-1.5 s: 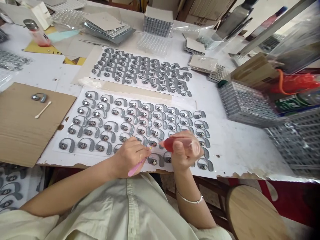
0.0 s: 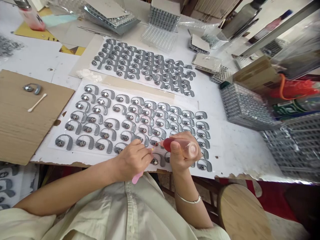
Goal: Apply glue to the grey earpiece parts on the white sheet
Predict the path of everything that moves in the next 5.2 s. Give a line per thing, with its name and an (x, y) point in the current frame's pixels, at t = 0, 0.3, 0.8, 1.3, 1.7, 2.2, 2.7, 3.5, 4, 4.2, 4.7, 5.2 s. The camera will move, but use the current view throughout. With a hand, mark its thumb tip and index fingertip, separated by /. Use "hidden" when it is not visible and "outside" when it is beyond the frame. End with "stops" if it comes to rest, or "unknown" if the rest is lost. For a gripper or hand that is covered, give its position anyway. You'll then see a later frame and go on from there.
red glue squeeze bottle: (179, 146) (180, 146) (181, 148) (183, 149) (182, 149) (182, 150) (181, 152) (182, 152) (180, 154) (179, 154) (177, 154) (176, 154)
pink applicator stick: (140, 173) (140, 172) (139, 173) (139, 173) (139, 173) (139, 171) (140, 166) (140, 152) (139, 147) (139, 146) stops
left hand: (152, 158)/(149, 160) (152, 156)/(150, 159) (152, 154)/(150, 159) (152, 154)/(149, 160) (152, 154)/(149, 159) (151, 153)/(151, 158) (150, 152)/(150, 157) (145, 149)/(150, 153) (147, 146)/(151, 150) stops
right hand: (171, 141)/(173, 141) (172, 141)/(174, 142) (175, 143)/(176, 144) (176, 144)/(178, 143) (174, 144)/(177, 143) (174, 144)/(176, 145) (172, 147)/(176, 146) (173, 147)/(175, 147) (172, 150)/(174, 148) (171, 150)/(173, 148) (169, 150)/(171, 147) (167, 149)/(171, 147)

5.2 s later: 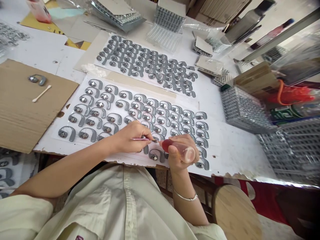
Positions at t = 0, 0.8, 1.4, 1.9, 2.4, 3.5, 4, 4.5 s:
red glue squeeze bottle: (177, 149) (222, 152) (201, 154) (243, 159) (263, 197) (236, 189) (245, 186) (257, 182)
pink applicator stick: (142, 139) (140, 139) (120, 154) (107, 171) (107, 176) (109, 175) (112, 165) (116, 173)
white sheet of grey earpiece parts: (137, 123) (137, 123) (137, 123) (137, 123) (137, 123) (141, 126) (141, 120) (137, 115)
left hand: (148, 141)/(151, 144) (149, 141)/(151, 144) (133, 148)/(139, 149) (124, 166)/(130, 167) (123, 169)/(128, 169) (123, 168)/(129, 169) (122, 157)/(126, 158) (130, 161)/(137, 163)
right hand: (168, 144)/(172, 142) (249, 154)/(217, 149) (230, 148)/(204, 148) (269, 155)/(247, 157) (300, 199)/(262, 188) (248, 180)/(243, 188) unknown

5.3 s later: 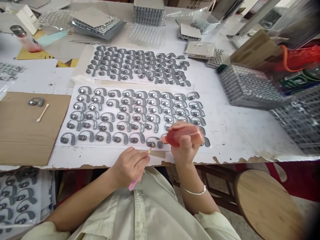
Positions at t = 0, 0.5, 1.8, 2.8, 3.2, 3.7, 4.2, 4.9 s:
red glue squeeze bottle: (183, 137) (171, 143) (170, 143) (172, 146) (179, 149) (176, 149) (175, 150) (184, 157)
pink applicator stick: (137, 179) (141, 184) (141, 185) (141, 184) (138, 177) (137, 177) (137, 174) (136, 146)
left hand: (144, 158)/(151, 160) (149, 160)/(149, 161) (148, 160)/(149, 162) (145, 161)/(147, 166) (145, 158)/(148, 162) (145, 156)/(149, 161) (144, 156)/(148, 160) (142, 147)/(146, 151)
right hand: (184, 136)/(174, 131) (162, 144)/(163, 137) (160, 141)/(162, 137) (161, 145)/(164, 141) (171, 149)/(172, 141) (167, 146)/(169, 140) (165, 148)/(168, 141) (179, 160)/(177, 146)

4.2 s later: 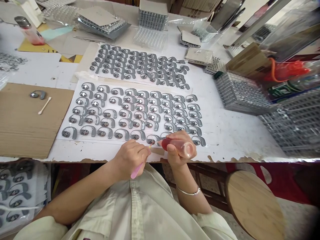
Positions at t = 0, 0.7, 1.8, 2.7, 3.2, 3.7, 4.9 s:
red glue squeeze bottle: (176, 146) (184, 153) (181, 154) (180, 156) (178, 156) (176, 156) (205, 158)
pink applicator stick: (138, 169) (138, 142) (134, 136) stops
left hand: (146, 152)/(149, 156) (144, 143)/(148, 147) (145, 141)/(145, 144) stops
right hand: (166, 144)/(169, 138) (180, 154)/(178, 143) (174, 151)/(179, 149) (172, 152)/(177, 150) (171, 152)/(176, 150) (168, 154)/(173, 149) (216, 161)/(201, 149)

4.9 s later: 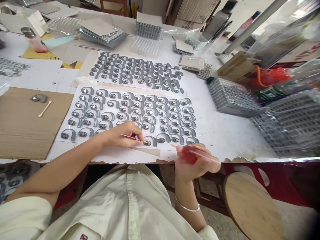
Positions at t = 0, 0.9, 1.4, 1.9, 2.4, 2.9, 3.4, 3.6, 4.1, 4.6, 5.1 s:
red glue squeeze bottle: (197, 157) (175, 146) (172, 145) (209, 133) (197, 137) (189, 139) (184, 138) stops
pink applicator stick: (131, 137) (130, 133) (127, 131) (153, 166) (150, 169) (150, 172) stops
left hand: (141, 142)/(142, 144) (141, 141)/(142, 140) (137, 138)/(139, 140) (164, 153)/(163, 154) (161, 152)/(159, 153) stops
right hand: (207, 159)/(194, 148) (194, 139)/(174, 139) (190, 137)/(171, 140) (235, 129)/(207, 125) (202, 135)/(194, 131) (190, 137)/(186, 133) (180, 136)/(180, 133) (176, 136)/(178, 134) stops

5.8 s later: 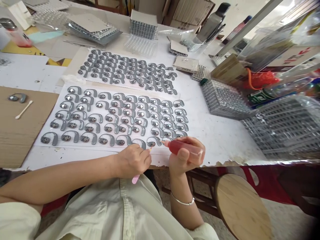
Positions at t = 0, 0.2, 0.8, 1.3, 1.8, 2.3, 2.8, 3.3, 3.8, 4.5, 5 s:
red glue squeeze bottle: (184, 149) (179, 149) (176, 147) (176, 150) (176, 150) (176, 152) stops
pink applicator stick: (137, 177) (136, 176) (136, 176) (136, 176) (136, 176) (136, 174) (136, 164) (136, 154) stops
left hand: (148, 158)/(145, 159) (148, 157)/(144, 159) (148, 159)/(145, 159) (148, 158)/(144, 159) (147, 157)/(144, 160) (148, 156)/(144, 159) (144, 152)/(145, 155) (143, 149)/(147, 151) stops
right hand: (182, 148)/(185, 139) (175, 146)/(177, 142) (170, 143)/(172, 141) (169, 145)/(174, 143) (169, 146)/(174, 143) (169, 147)/(173, 145) (169, 149)/(173, 147) (167, 149)/(171, 149) (168, 150)/(171, 147) stops

